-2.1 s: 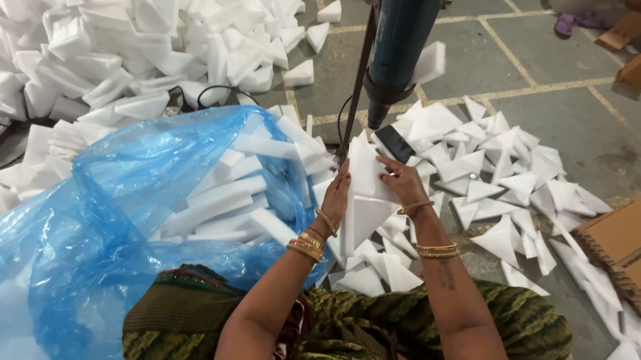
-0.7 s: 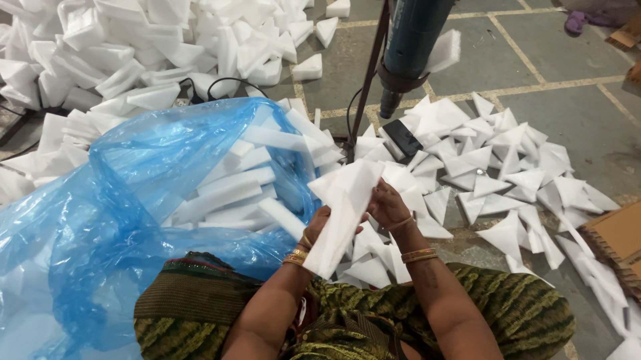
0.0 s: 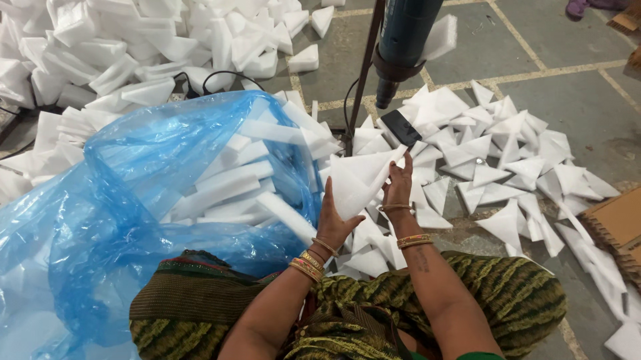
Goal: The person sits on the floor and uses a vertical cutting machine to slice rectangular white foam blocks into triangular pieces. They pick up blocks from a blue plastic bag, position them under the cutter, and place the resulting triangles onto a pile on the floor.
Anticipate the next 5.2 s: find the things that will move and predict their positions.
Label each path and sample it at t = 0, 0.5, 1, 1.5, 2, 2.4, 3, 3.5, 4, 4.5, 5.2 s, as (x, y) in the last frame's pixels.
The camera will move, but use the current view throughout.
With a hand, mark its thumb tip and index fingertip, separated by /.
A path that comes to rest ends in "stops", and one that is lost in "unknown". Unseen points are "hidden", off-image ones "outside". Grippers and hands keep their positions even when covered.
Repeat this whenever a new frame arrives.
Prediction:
white foam corner piece: (361, 180) (357, 191) (359, 191) (364, 158) (361, 160) (348, 193) (323, 213) (309, 220) (308, 199) (323, 207) (348, 208)
left hand: (363, 217)/(327, 176) (356, 225)/(340, 173) (358, 225)/(346, 174) (361, 190)/(347, 138) (359, 191)/(346, 139) (348, 229)/(334, 173) (331, 249)/(304, 192) (313, 257)/(295, 203) (317, 237)/(288, 185) (305, 186)/(301, 173) (347, 214)/(340, 176)
right hand: (392, 165)/(404, 153) (376, 169)/(371, 159) (376, 168)/(366, 162) (381, 133)/(369, 126) (373, 139)/(363, 130) (359, 174)/(347, 166) (326, 178)/(310, 175) (303, 174)/(284, 170) (328, 207)/(315, 182) (345, 218)/(331, 193) (365, 186)/(360, 170)

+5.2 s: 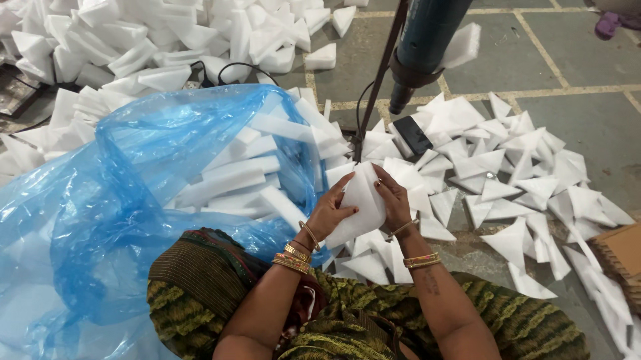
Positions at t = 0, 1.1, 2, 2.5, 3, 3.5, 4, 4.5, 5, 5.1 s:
white foam corner piece: (358, 205) (375, 146) (354, 212) (351, 219) (338, 208) (342, 207) (304, 178) hidden hidden hidden
long white foam strip: (287, 210) (287, 210) (287, 210) (287, 210) (287, 210) (287, 210) (287, 210) (287, 210) (287, 210) (302, 221)
left hand: (357, 210)/(353, 173) (374, 145)/(375, 110) (357, 219)/(356, 180) (350, 223)/(357, 184) (336, 212)/(345, 174) (338, 213)/(341, 184) (288, 167)/(284, 156) (298, 160)/(293, 146) (302, 233)/(313, 217) (306, 229)/(315, 221)
right hand: (377, 185)/(373, 169) (415, 115)/(395, 112) (384, 188)/(363, 166) (390, 174)/(363, 157) (361, 191)/(357, 169) (367, 184)/(362, 171) (368, 206)/(366, 204) (360, 231)/(365, 215) (368, 254)/(378, 226) (368, 255)/(380, 227)

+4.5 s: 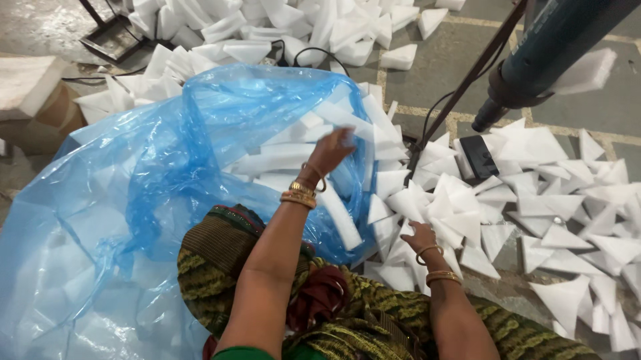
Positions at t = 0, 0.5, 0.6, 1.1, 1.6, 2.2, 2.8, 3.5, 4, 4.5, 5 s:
long white foam strip: (338, 214) (338, 214) (357, 208) (428, 181) (406, 201) (401, 212) (418, 220) (480, 188) (486, 182) (409, 229) (394, 190)
white foam triangle: hidden hidden hidden (407, 244) (415, 187) (398, 184) (405, 186) (453, 169) (453, 170) (406, 189) (390, 185)
left hand: (355, 147)/(353, 132) (338, 220)/(353, 207) (343, 217)/(353, 211) (392, 161)/(387, 151) (374, 156)/(379, 151) (382, 167)/(385, 154) (389, 170)/(398, 156) (435, 147)/(451, 151) (433, 150)/(444, 141) (394, 177)/(397, 158) (363, 161)/(369, 159)
right hand: (397, 234)/(406, 220) (399, 259)/(417, 233) (399, 260)/(419, 236) (418, 258)/(424, 251) (448, 182)/(449, 177) (413, 196)/(420, 186) (416, 191)/(420, 169) (462, 173)/(466, 156) (463, 169)/(466, 151) (414, 192)/(419, 172) (396, 202)/(399, 189)

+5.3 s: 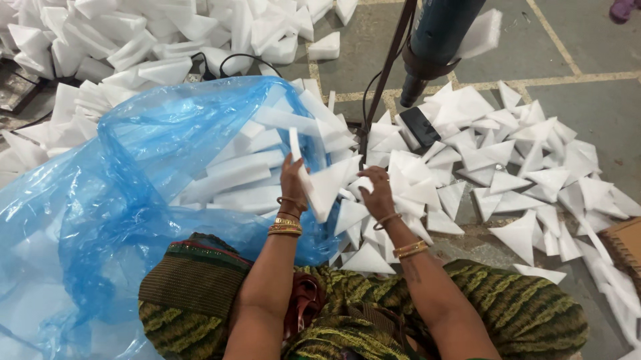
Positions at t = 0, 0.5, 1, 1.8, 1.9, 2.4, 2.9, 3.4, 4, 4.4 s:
long white foam strip: (303, 175) (308, 173) (317, 176) (342, 196) (343, 193) (346, 195) (348, 197) (370, 180) (375, 182) (354, 201)
white foam triangle: (327, 189) (327, 190) (332, 196) (353, 215) (355, 212) (360, 213) (364, 214) (386, 201) (391, 200) (372, 219)
white foam triangle: hidden hidden (375, 185) (371, 166) (373, 167) (366, 173) (366, 174) (390, 157) (395, 155) (372, 179)
left hand: (302, 160)/(296, 152) (306, 158)/(303, 150) (320, 159)/(316, 151) (353, 181)/(346, 163) (350, 177)/(344, 161) (349, 174)/(350, 157) (352, 175)/(354, 159) (371, 155)/(375, 144) (376, 155)/(378, 141) (358, 182)/(352, 161)
right hand: (359, 192)/(358, 182) (341, 236)/(343, 219) (390, 197)/(390, 176) (377, 172)/(385, 157) (380, 172)/(387, 154) (376, 178)/(377, 161) (379, 180)/(379, 162) (401, 162)/(400, 148) (405, 159)/(407, 140) (379, 178)/(377, 159)

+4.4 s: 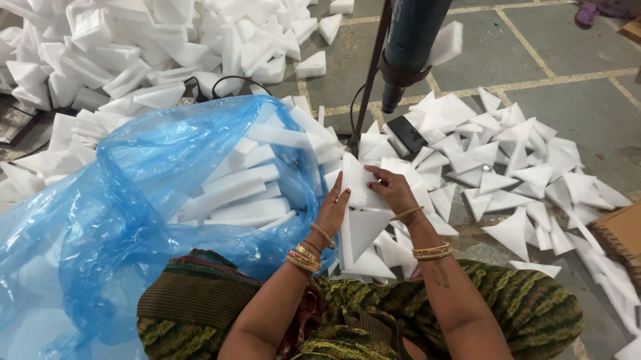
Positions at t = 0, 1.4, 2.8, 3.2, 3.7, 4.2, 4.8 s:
long white foam strip: (347, 210) (339, 195) (330, 203) (361, 212) (378, 190) (370, 211) (374, 213)
white foam triangle: (366, 227) (356, 217) (347, 222) (350, 182) (385, 167) (377, 186) (377, 193)
white foam triangle: (363, 188) (358, 173) (350, 176) (338, 218) (351, 186) (353, 205) (356, 211)
left hand: (349, 192)/(342, 171) (349, 196)/(348, 174) (330, 209)/(335, 182) (339, 216)/(353, 208) (331, 192)/(327, 178) (361, 220)/(350, 177) (361, 226)/(357, 183)
right hand: (369, 186)/(366, 168) (366, 198)/(370, 181) (393, 175)/(389, 169) (393, 176)/(388, 160) (408, 166)/(419, 156) (386, 175)/(383, 163) (378, 179)/(372, 173)

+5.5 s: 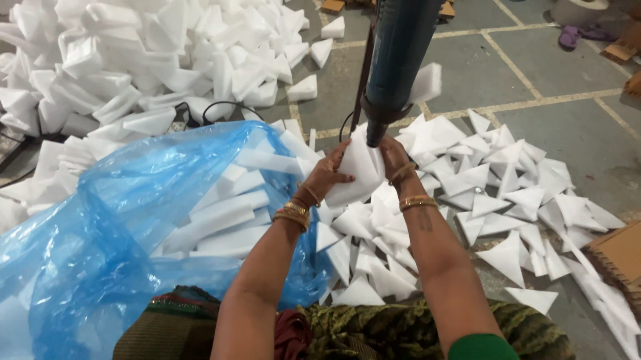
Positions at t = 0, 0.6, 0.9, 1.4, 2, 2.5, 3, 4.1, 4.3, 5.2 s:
long white foam strip: (369, 176) (357, 224) (360, 241) (365, 247) (344, 222) (345, 226) (365, 228) (364, 170) (361, 169) (345, 246)
white foam triangle: (352, 173) (344, 224) (346, 240) (354, 243) (340, 221) (339, 221) (356, 227) (351, 168) (348, 167) (335, 244)
left hand: (353, 182)/(350, 141) (347, 235)/(344, 192) (350, 253)/(350, 205) (356, 260)/(365, 213) (330, 210)/(342, 212) (333, 218)/(327, 188) (353, 235)/(351, 199) (349, 162)/(350, 136) (347, 163)/(346, 137) (339, 243)/(339, 205)
right hand: (377, 142)/(366, 136) (358, 192)/(350, 177) (370, 202)/(354, 189) (393, 205)/(370, 187) (335, 238)/(346, 204) (359, 225)/(369, 201) (381, 207)/(375, 193) (406, 134)/(368, 130) (400, 137)/(366, 131) (359, 238)/(353, 196)

